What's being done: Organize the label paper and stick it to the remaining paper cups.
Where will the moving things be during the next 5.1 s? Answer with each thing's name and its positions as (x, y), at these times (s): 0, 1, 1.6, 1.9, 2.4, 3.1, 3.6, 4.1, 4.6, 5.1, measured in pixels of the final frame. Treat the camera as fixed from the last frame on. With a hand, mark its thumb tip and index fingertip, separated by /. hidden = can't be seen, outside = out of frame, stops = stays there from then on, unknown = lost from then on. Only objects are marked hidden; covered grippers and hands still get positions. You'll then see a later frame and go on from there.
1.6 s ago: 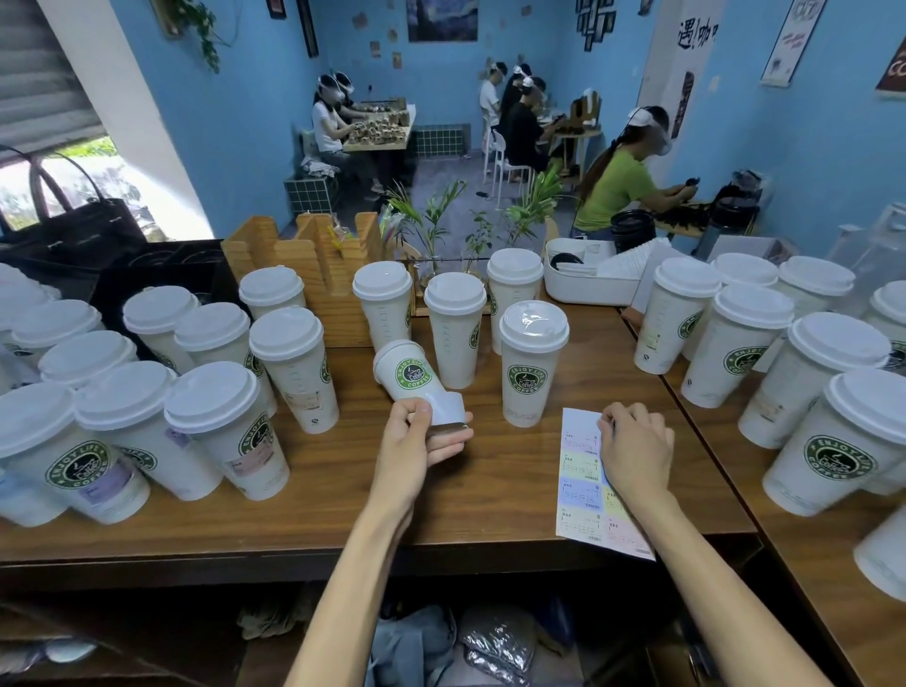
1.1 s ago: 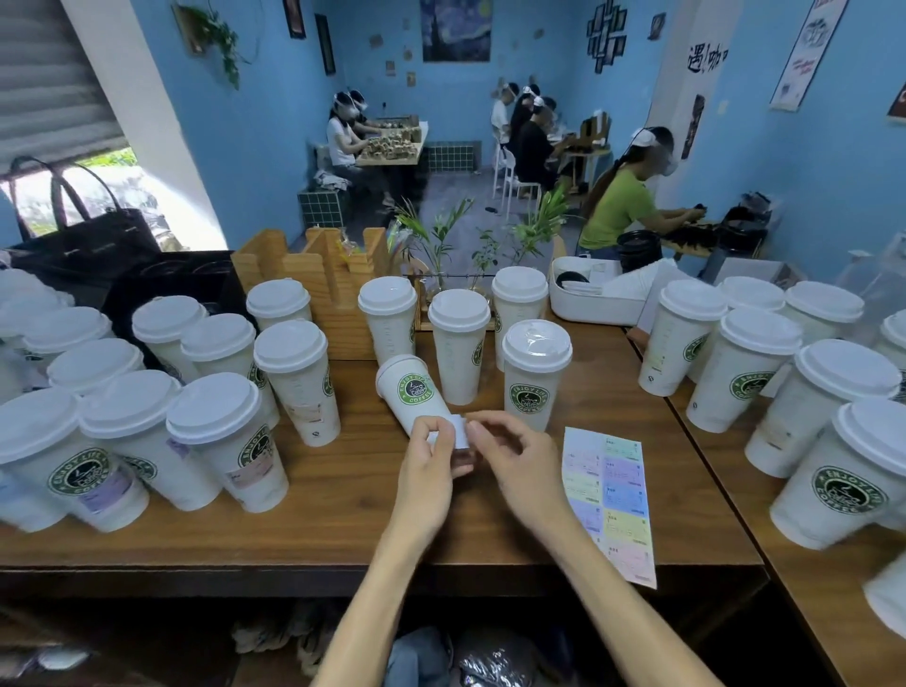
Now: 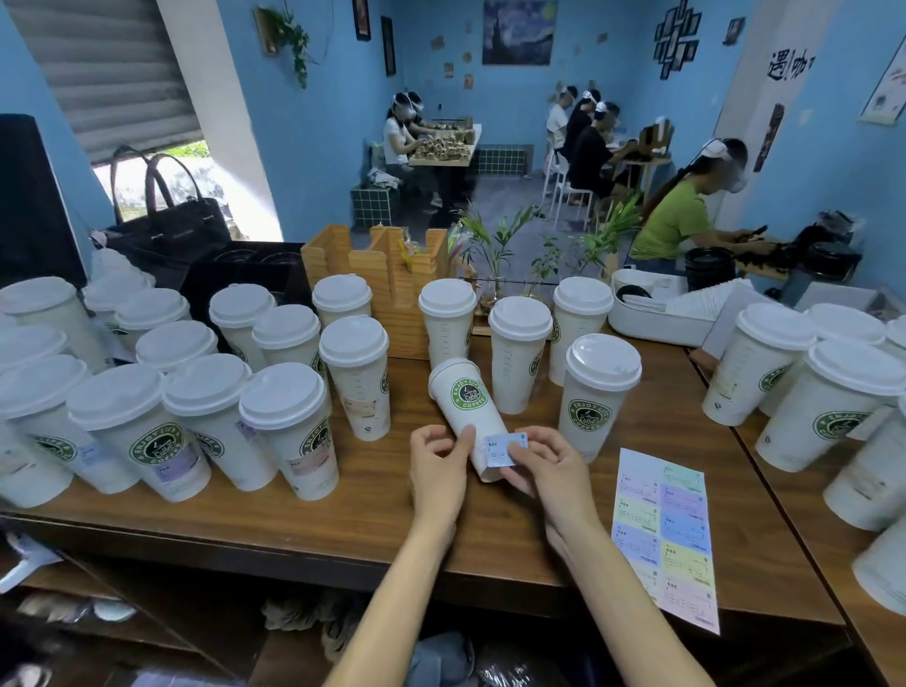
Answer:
blue label sticker: (505, 449) (510, 476) (493, 413) (494, 412) (498, 419) (507, 424) (496, 422) (485, 424) (443, 432) (421, 437)
white lidded paper cup: (471, 415) (456, 432) (480, 432) (481, 428) (486, 430) (494, 438) (492, 434) (482, 438) (448, 438) (391, 418)
left hand: (470, 429)/(448, 432) (480, 454)/(450, 424) (528, 468)/(450, 380) (521, 461)/(467, 379) (518, 458)/(491, 394) (485, 412)/(486, 394) (492, 398)/(486, 394) (464, 397)/(478, 400) (407, 403)/(440, 398) (372, 437)/(351, 411)
right hand: (507, 449)/(515, 436) (513, 473)/(514, 463) (490, 416)/(512, 401) (490, 415)/(513, 399) (493, 419)/(516, 404) (492, 421)/(536, 374) (507, 397)/(506, 384) (528, 397)/(500, 390) (440, 434)/(461, 389) (389, 449)/(415, 385)

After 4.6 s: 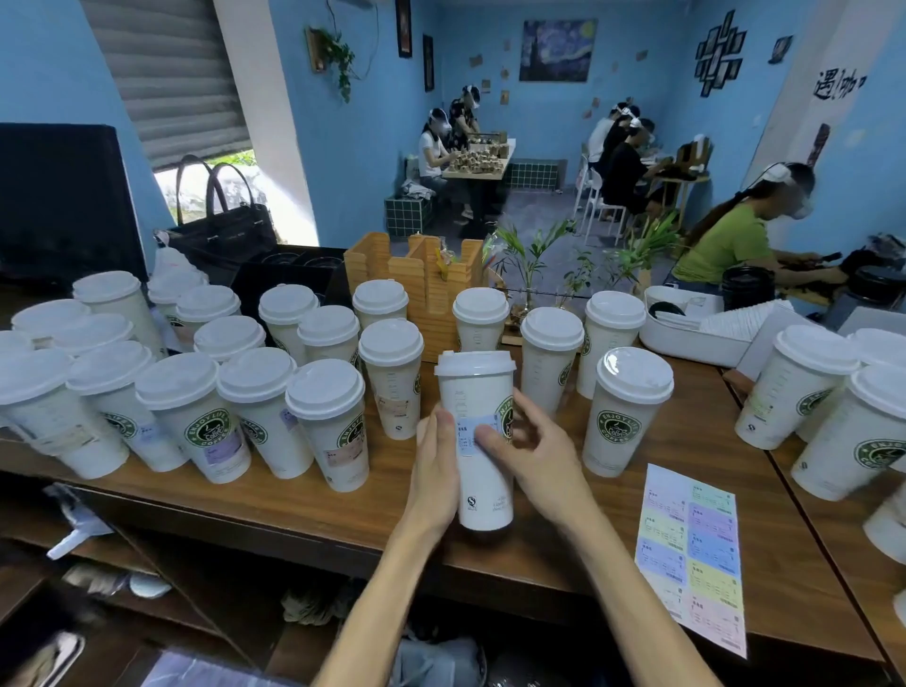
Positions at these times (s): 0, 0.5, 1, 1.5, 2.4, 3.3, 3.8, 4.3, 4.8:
pastel label sheet: (691, 554) (691, 554) (691, 554) (691, 554) (699, 553) (617, 544) (632, 543) (647, 574) (676, 577)
blue label sticker: (474, 433) (453, 437) (433, 440) (414, 443) stops
green label sticker: hidden hidden hidden hidden (719, 497) (620, 475) (634, 478) (639, 493) hidden
white lidded paper cup: (478, 439) (423, 418) (418, 416) stops
white lidded paper cup: (624, 411) (624, 411) (624, 411) (624, 411) (641, 405) (543, 437) stops
left hand: (442, 402)/(472, 400) (405, 434)/(386, 409) (401, 445)/(383, 420) (465, 468)/(456, 461) (656, 468)/(583, 393) (564, 500)/(511, 442) (624, 534)/(622, 513) (629, 506)/(627, 480) (645, 498)/(653, 492)
right hand: (472, 434)/(493, 393) (421, 446)/(448, 387) (408, 446)/(436, 390) (459, 454)/(482, 403) (684, 494)/(694, 477) (587, 512)/(602, 475) (623, 494)/(644, 457) (642, 514)/(648, 493) (666, 499)/(672, 502)

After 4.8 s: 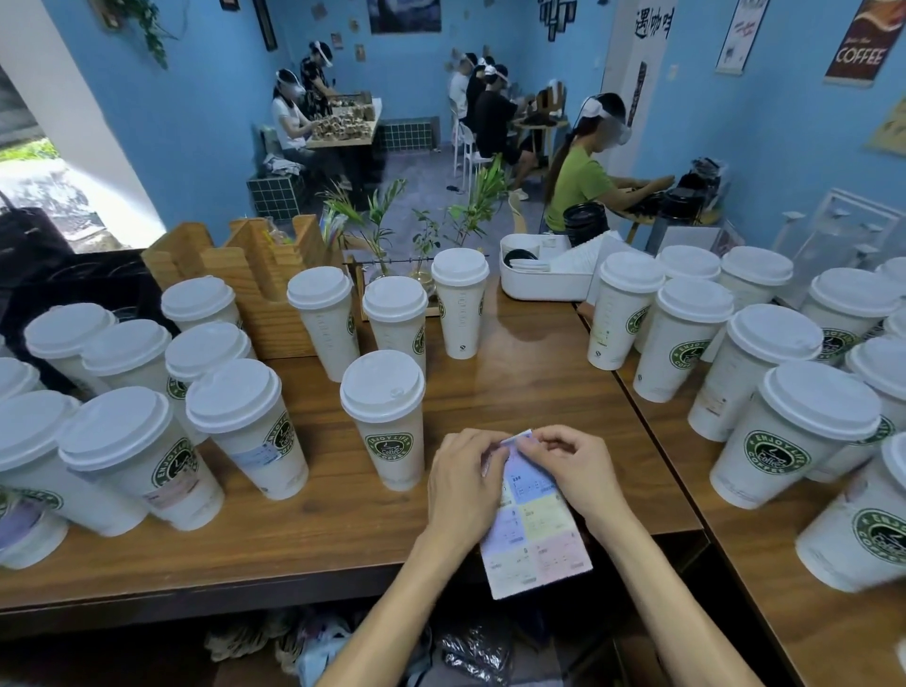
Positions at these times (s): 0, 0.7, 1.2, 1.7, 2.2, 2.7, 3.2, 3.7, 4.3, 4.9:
pastel label sheet: (527, 517) (526, 506) (524, 503) (537, 485) (533, 484) (520, 486) (507, 522) (508, 532) (499, 535) (537, 502)
green label sticker: hidden hidden hidden (526, 412) (548, 405) (543, 414) hidden hidden hidden (535, 422)
left hand: (503, 447)/(511, 439) (521, 418)/(527, 423) (515, 418)/(521, 429) (514, 419)/(517, 395) (517, 418)/(520, 409) (512, 406)/(524, 413) (508, 419)/(510, 423) (514, 418)/(516, 427) (512, 422)/(514, 432) (506, 419)/(508, 431)
right hand: (519, 444)/(523, 445) (520, 436)/(512, 436) (521, 443)/(515, 436) (543, 432)/(532, 426) (556, 418)/(572, 395) (532, 418)/(549, 401) (510, 425)/(515, 415) (525, 418)/(516, 425) (527, 416)/(518, 430) (558, 415)/(556, 429)

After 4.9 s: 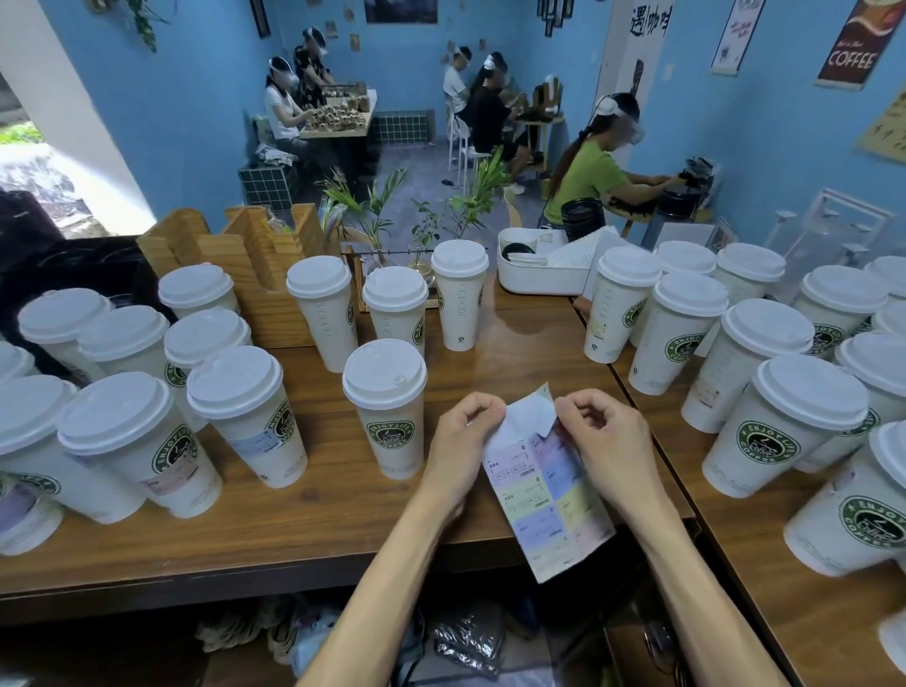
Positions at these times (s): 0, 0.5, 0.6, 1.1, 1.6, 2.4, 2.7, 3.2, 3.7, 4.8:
green label sticker: (535, 411) (614, 408) (605, 408) (569, 434) (531, 410) (397, 469) (404, 492) (395, 504) (392, 484) (383, 452)
left hand: (506, 408)/(508, 420) (497, 407)/(507, 411) (503, 400)/(507, 401) (500, 404)/(506, 405) (549, 441)/(545, 404) (415, 472)/(398, 463) (411, 484)/(393, 473) (405, 491)/(382, 473) (390, 473)/(381, 471) (387, 441)/(378, 443)
right hand: (557, 404)/(556, 418) (628, 395)/(623, 412) (618, 394)/(613, 412) (574, 420)/(572, 437) (537, 413)/(533, 427) (450, 463)/(451, 468) (420, 479)/(422, 479) (416, 491)/(417, 482) (412, 474)/(419, 460) (404, 436)/(416, 435)

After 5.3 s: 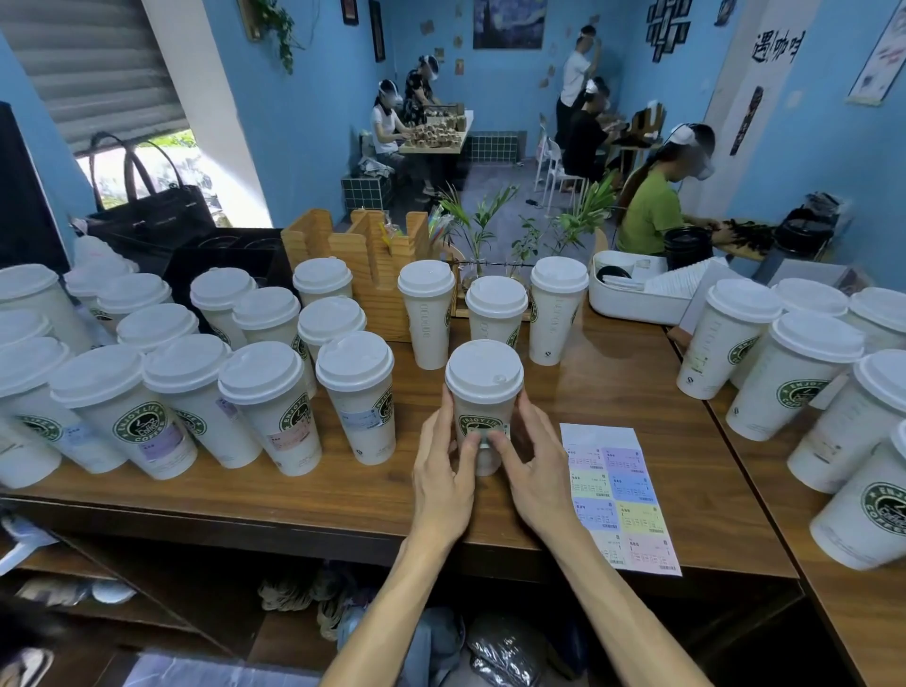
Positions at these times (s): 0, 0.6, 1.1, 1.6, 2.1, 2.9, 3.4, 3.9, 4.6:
green label sticker: (483, 441) (479, 433) (484, 433) (480, 435) (455, 401) (410, 369) stops
white lidded paper cup: (484, 405) (480, 405) (485, 407) (483, 406) (453, 371) (405, 345) stops
white lidded paper cup: (495, 313) (495, 313) (495, 313) (495, 313) (495, 313) (495, 313) (495, 313) (495, 313) (496, 336)
left hand: (471, 430)/(442, 382) (475, 444)/(447, 381) (471, 439)/(457, 386) (477, 433)/(452, 385) (455, 435)/(418, 385) (443, 468)/(419, 415) (464, 442)/(442, 397) (503, 398)/(464, 347) (516, 392)/(479, 369)
right hand: (493, 430)/(513, 385) (503, 440)/(514, 387) (502, 436)/(521, 385) (499, 440)/(521, 393) (445, 420)/(479, 350) (398, 390)/(432, 336) (470, 391)/(482, 376) (481, 372)/(529, 332) (574, 415)/(584, 386)

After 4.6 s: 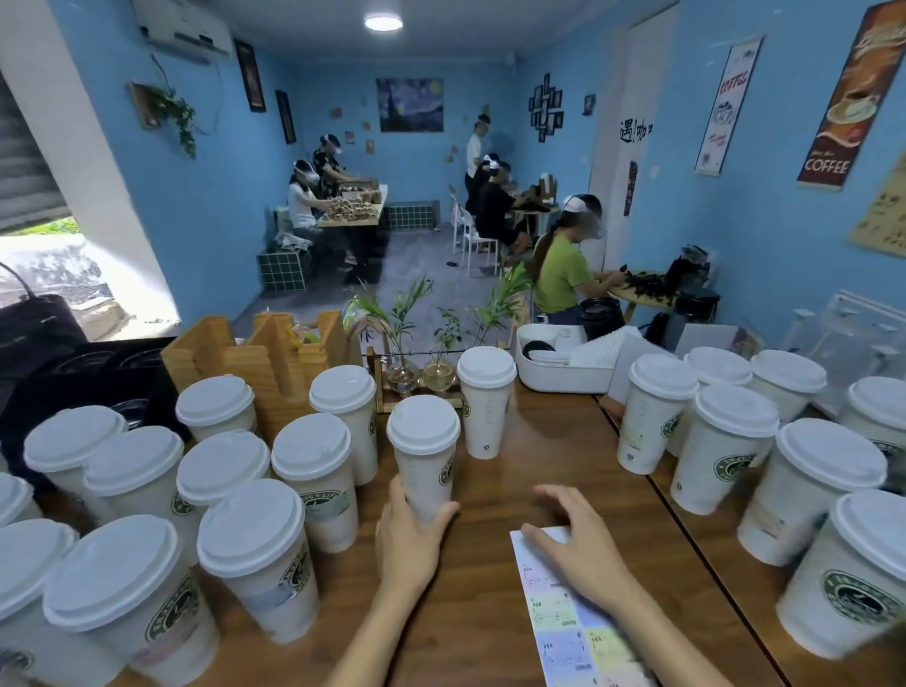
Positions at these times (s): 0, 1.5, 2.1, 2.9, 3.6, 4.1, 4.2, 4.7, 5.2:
pastel label sheet: (573, 623) (580, 647) (599, 650) (601, 675) (604, 668) (608, 670) (610, 674) (618, 670) (623, 677)
white lidded paper cup: (426, 456) (450, 546) stops
left hand: (457, 505)/(413, 481) (569, 618)/(562, 574) (565, 601)/(572, 596) (589, 583)/(593, 588) (595, 572)/(592, 584) (610, 581)/(601, 587) (605, 583)/(601, 589) (606, 591)/(603, 599) (612, 598)/(607, 602)
right hand: (523, 527)/(530, 489) (575, 631)/(570, 568) (597, 599)/(628, 592) (599, 608)/(588, 607) (601, 613)/(585, 603) (603, 607)/(591, 599) (603, 608)/(591, 599) (610, 609)/(601, 602) (605, 621)/(598, 619)

